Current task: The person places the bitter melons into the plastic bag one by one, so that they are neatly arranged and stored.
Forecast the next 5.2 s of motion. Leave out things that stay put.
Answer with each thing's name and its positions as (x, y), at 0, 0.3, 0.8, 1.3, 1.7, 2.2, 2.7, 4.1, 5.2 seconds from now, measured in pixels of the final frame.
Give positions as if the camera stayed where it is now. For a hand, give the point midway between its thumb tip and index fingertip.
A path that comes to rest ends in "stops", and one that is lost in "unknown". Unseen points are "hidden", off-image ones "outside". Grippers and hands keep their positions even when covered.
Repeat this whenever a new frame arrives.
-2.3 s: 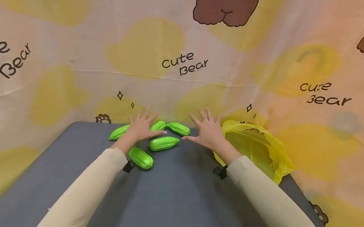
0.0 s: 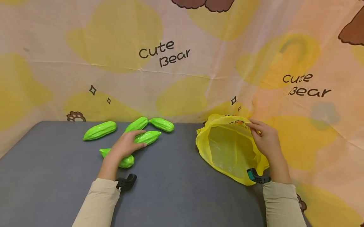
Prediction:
green bitter melon: (147, 137) (152, 136) (172, 138) (196, 144) (208, 142) (211, 142) (215, 138) (217, 137) (213, 139)
left hand: (144, 138) (150, 137) (170, 138) (194, 145) (205, 143) (209, 142) (213, 139) (213, 142) (212, 151)
right hand: (248, 126) (247, 125) (248, 127) (248, 127) (248, 129) (248, 130) (248, 131) (251, 131) (254, 132)

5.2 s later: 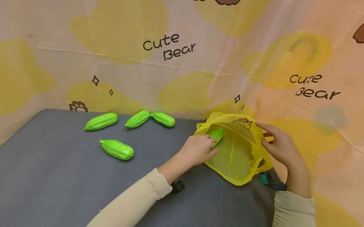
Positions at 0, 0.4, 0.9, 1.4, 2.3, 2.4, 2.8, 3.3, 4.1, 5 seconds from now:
green bitter melon: (117, 149) (117, 149) (117, 149) (117, 149) (120, 150) (121, 150) (126, 148) (130, 147) (133, 146) (140, 140)
left hand: (213, 149) (181, 153) (164, 154) (136, 143) (123, 148) (123, 149) (126, 147) (131, 145) (132, 144) (139, 140)

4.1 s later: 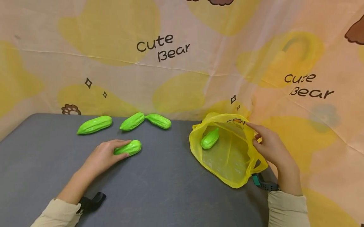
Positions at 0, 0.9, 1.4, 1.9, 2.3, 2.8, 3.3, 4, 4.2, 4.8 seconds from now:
green bitter melon: (127, 149) (135, 143) (147, 142) (163, 141) (173, 139) (188, 140) (206, 144) (218, 142) (219, 139) (225, 138)
left hand: (127, 147) (134, 143) (147, 142) (163, 141) (174, 139) (189, 141) (206, 144) (218, 141) (220, 139) (226, 138)

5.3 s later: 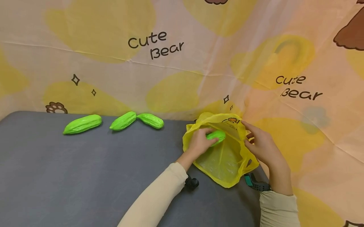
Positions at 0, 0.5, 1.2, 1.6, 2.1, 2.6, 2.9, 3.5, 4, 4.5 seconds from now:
left hand: (215, 134) (219, 138) (218, 144) (216, 143) (215, 144) (216, 143) (216, 143) (216, 141) (213, 140) (213, 138)

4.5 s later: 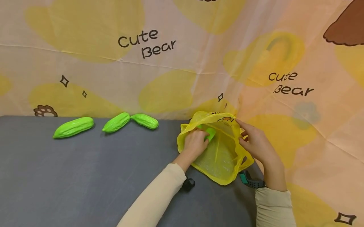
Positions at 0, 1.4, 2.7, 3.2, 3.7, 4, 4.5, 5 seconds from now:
green bitter melon: (145, 121) (145, 121) (145, 121) (145, 121) (145, 121) (146, 121) (149, 123) (154, 125)
left hand: (208, 137) (207, 139) (179, 117) (165, 117) (156, 119) (151, 120) (152, 121) (157, 124)

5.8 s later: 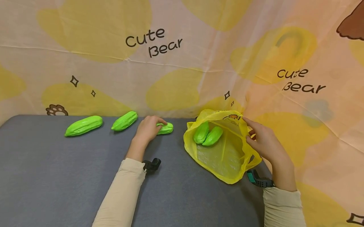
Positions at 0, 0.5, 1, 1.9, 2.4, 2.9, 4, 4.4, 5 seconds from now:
green bitter melon: (162, 129) (163, 130) (164, 130) (167, 129) (168, 125) (171, 120) (184, 118) (193, 121) (204, 131)
left hand: (163, 125) (164, 127) (166, 129) (168, 130) (169, 126) (172, 121) (186, 121) (195, 123) (206, 134)

